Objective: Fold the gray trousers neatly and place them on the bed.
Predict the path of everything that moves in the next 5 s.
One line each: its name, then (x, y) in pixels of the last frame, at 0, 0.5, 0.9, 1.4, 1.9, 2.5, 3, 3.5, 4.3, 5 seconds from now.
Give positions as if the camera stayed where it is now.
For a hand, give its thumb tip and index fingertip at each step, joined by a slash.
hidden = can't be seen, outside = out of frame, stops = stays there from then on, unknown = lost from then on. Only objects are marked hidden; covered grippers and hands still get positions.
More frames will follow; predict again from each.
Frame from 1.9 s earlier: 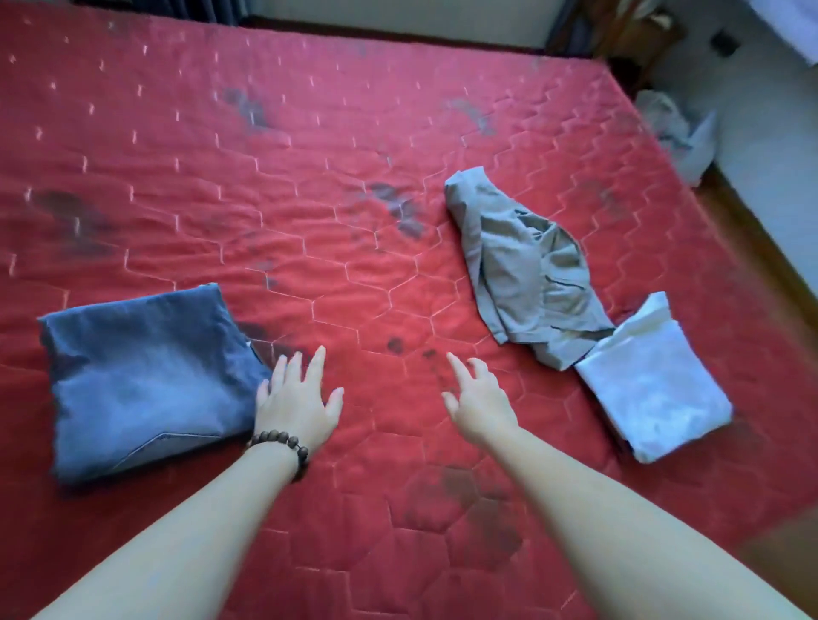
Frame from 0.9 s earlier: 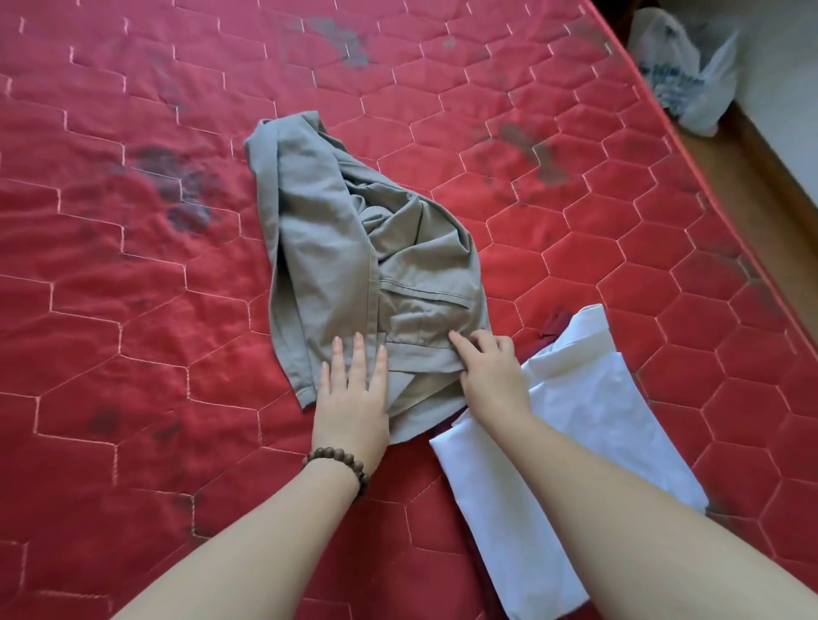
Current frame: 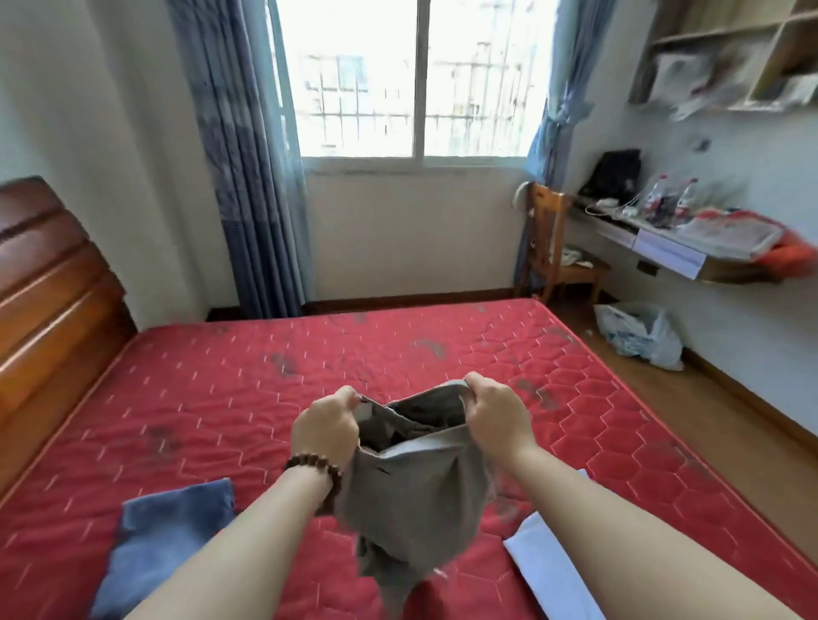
gray trousers: (413, 492) (334, 473) (367, 453) (433, 437) (365, 427) (350, 423) (350, 421) (363, 412) (339, 433) (368, 416)
left hand: (339, 409)/(355, 407) (149, 221)/(181, 263) (422, 133)/(391, 142) outside outside/(97, 150) outside outside outside outside outside
right hand: (468, 388)/(468, 400) (495, 191)/(499, 239) (430, 4)/(427, 59) (575, 253)/(621, 252) (564, 173)/(551, 183) (616, 158)/(604, 179) (621, 121)/(598, 112) (648, 92)/(640, 40) (662, 148)/(661, 127) (676, 3)/outside

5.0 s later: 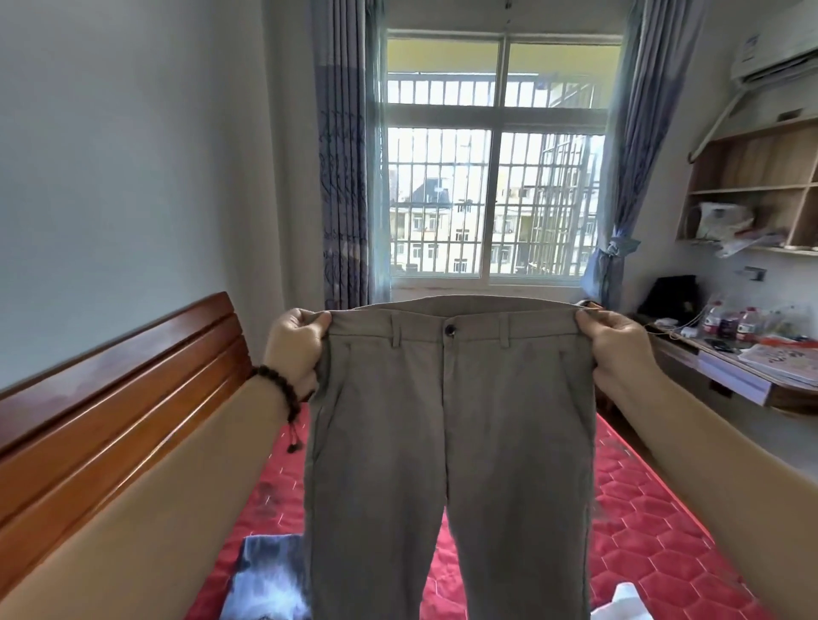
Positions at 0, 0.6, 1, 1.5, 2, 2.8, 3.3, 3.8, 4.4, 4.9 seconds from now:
gray trousers: (450, 460) (415, 497) outside outside outside outside outside outside outside outside
left hand: (330, 315)/(327, 321) (461, 361)/(425, 302) (455, 394)/(461, 351) (362, 577)/(269, 460) outside (432, 610)/(376, 615) outside outside outside/(309, 565) outside
right hand: (570, 310)/(573, 311) (467, 307)/(422, 327) (576, 404)/(665, 277) outside/(754, 579) outside/(789, 597) outside/(439, 609) (334, 495)/(330, 458) (409, 573)/(357, 401) (434, 491)/(436, 455) (560, 494)/(538, 432)

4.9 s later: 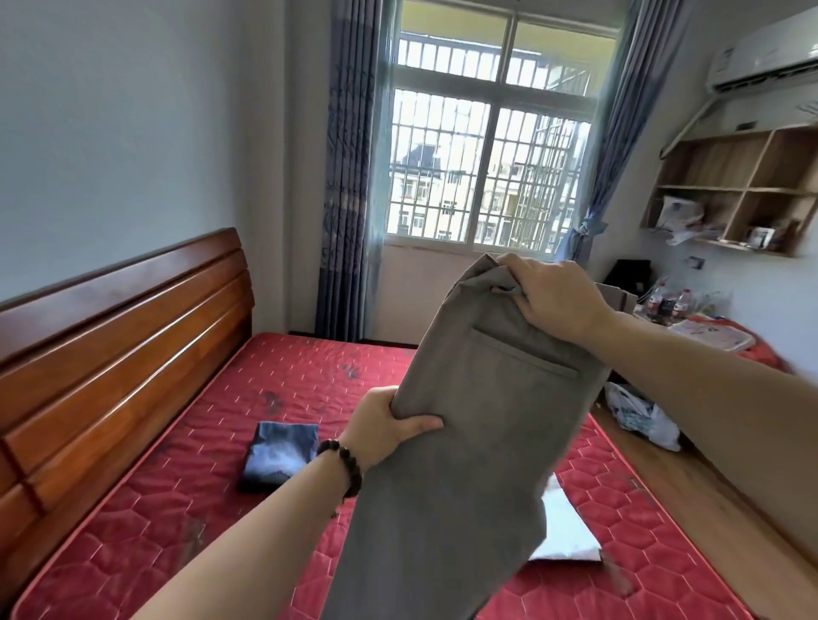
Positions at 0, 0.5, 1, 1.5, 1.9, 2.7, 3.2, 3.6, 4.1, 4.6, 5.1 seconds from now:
gray trousers: (467, 454) (467, 485) (452, 480) (425, 457) (416, 476) (397, 544) (396, 544) (397, 518) (395, 530) stops
left hand: (442, 422)/(429, 413) (479, 344)/(480, 354) (451, 338)/(457, 343) (393, 323)/(390, 333) (386, 348)/(383, 356) (379, 429)/(372, 432) (377, 437)/(375, 438) (377, 413)/(367, 408) (394, 461)/(389, 451) (396, 518)/(391, 509) (395, 582)/(389, 566)
right hand: (503, 282)/(497, 262) (487, 342)/(490, 314) (530, 368)/(523, 356) (450, 335)/(459, 340) (432, 354)/(437, 356) (413, 439)/(427, 437) (413, 442)/(418, 441) (412, 416)/(423, 411) (400, 461)/(404, 451) (403, 512)/(408, 506) (402, 572)/(409, 560)

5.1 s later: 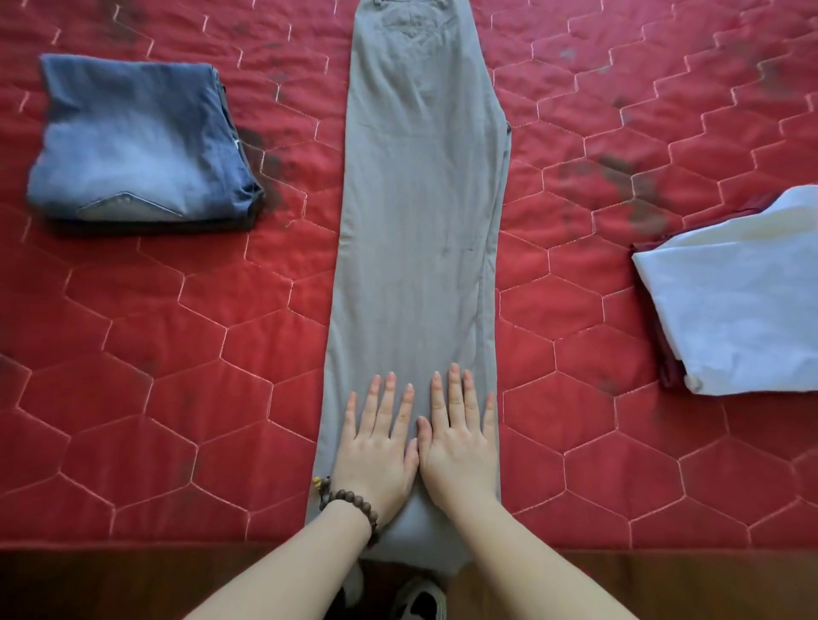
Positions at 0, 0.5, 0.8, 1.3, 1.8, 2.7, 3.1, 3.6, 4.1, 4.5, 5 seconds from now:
gray trousers: (418, 256) (421, 254) (426, 253) (430, 255) (428, 264) (432, 260) (436, 261) (435, 272) (428, 255) (421, 258) (430, 250)
left hand: (411, 437)/(400, 393) (341, 469)/(323, 452) (353, 475)/(337, 503) (358, 498)/(328, 535) (362, 366)/(360, 363) (373, 232)/(365, 237) (369, 238)/(364, 243) (372, 330)/(369, 333) (362, 509)/(354, 482) (310, 523)/(350, 504) (340, 287)/(360, 287)
right hand: (427, 416)/(442, 381) (446, 479)/(465, 477) (475, 483)/(475, 518) (496, 494)/(492, 525) (476, 357)/(474, 365) (488, 244)/(492, 251) (491, 213)/(499, 215) (470, 336)/(482, 345) (467, 505)/(502, 500) (531, 538)/(495, 504) (526, 326)/(506, 320)

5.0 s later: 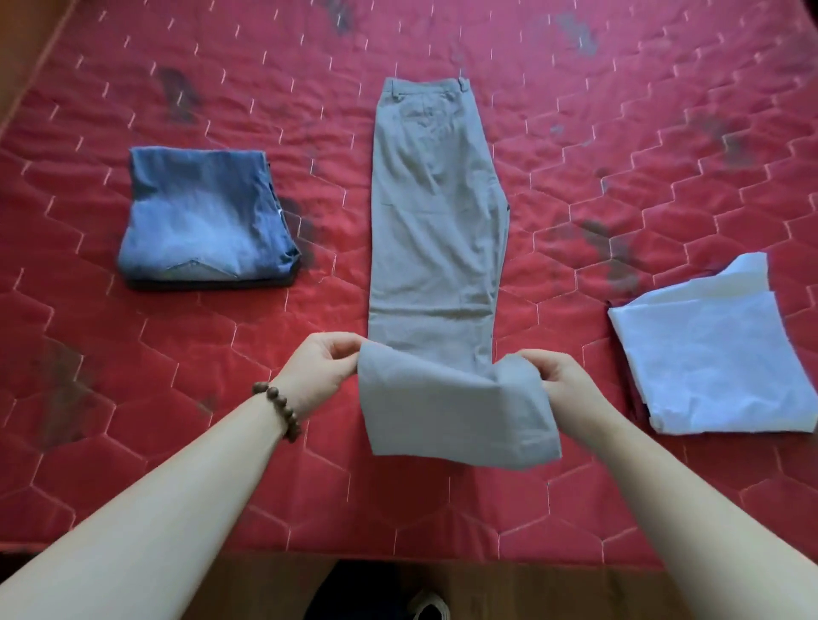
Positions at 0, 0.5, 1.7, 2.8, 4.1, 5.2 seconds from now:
gray trousers: (437, 288) (434, 243) (433, 303) (428, 271) stops
left hand: (372, 354)/(386, 354) (384, 251)/(384, 260) (385, 344)/(384, 354) (385, 196)/(382, 190) (420, 219)/(416, 192) (416, 364)/(401, 329)
right hand: (510, 386)/(494, 384) (468, 246)/(474, 261) (469, 359)/(477, 367) (459, 192)/(461, 178) (426, 218)/(424, 190) (466, 348)/(488, 321)

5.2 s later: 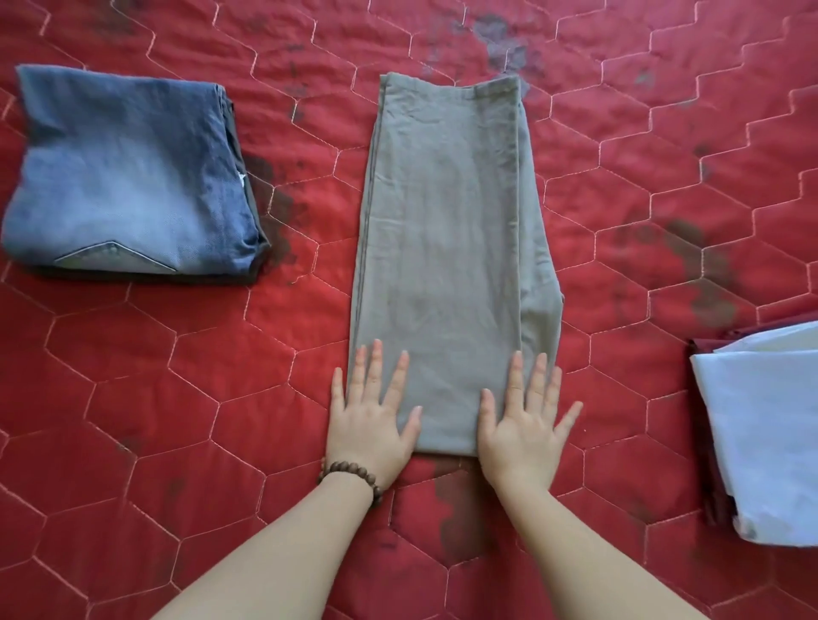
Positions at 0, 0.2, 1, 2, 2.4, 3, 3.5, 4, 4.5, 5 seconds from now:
gray trousers: (450, 268) (450, 268) (450, 268) (465, 241) (460, 246) (460, 243) (458, 246) (456, 242) stops
left hand: (416, 408)/(400, 355) (407, 393)/(386, 347) (306, 307)/(365, 280) (368, 233)/(371, 271) (371, 237)/(365, 241) (363, 236)/(354, 249) (370, 226)/(360, 243) (372, 173)/(352, 152) (447, 227)/(446, 179) (431, 220)/(423, 171)
right hand: (487, 392)/(521, 355) (503, 386)/(538, 351) (585, 345)/(577, 295) (536, 276)/(535, 288) (525, 256)/(526, 243) (529, 262)/(508, 266) (525, 268)/(514, 266) (532, 199)/(543, 187) (458, 216)/(466, 179) (465, 232)/(484, 191)

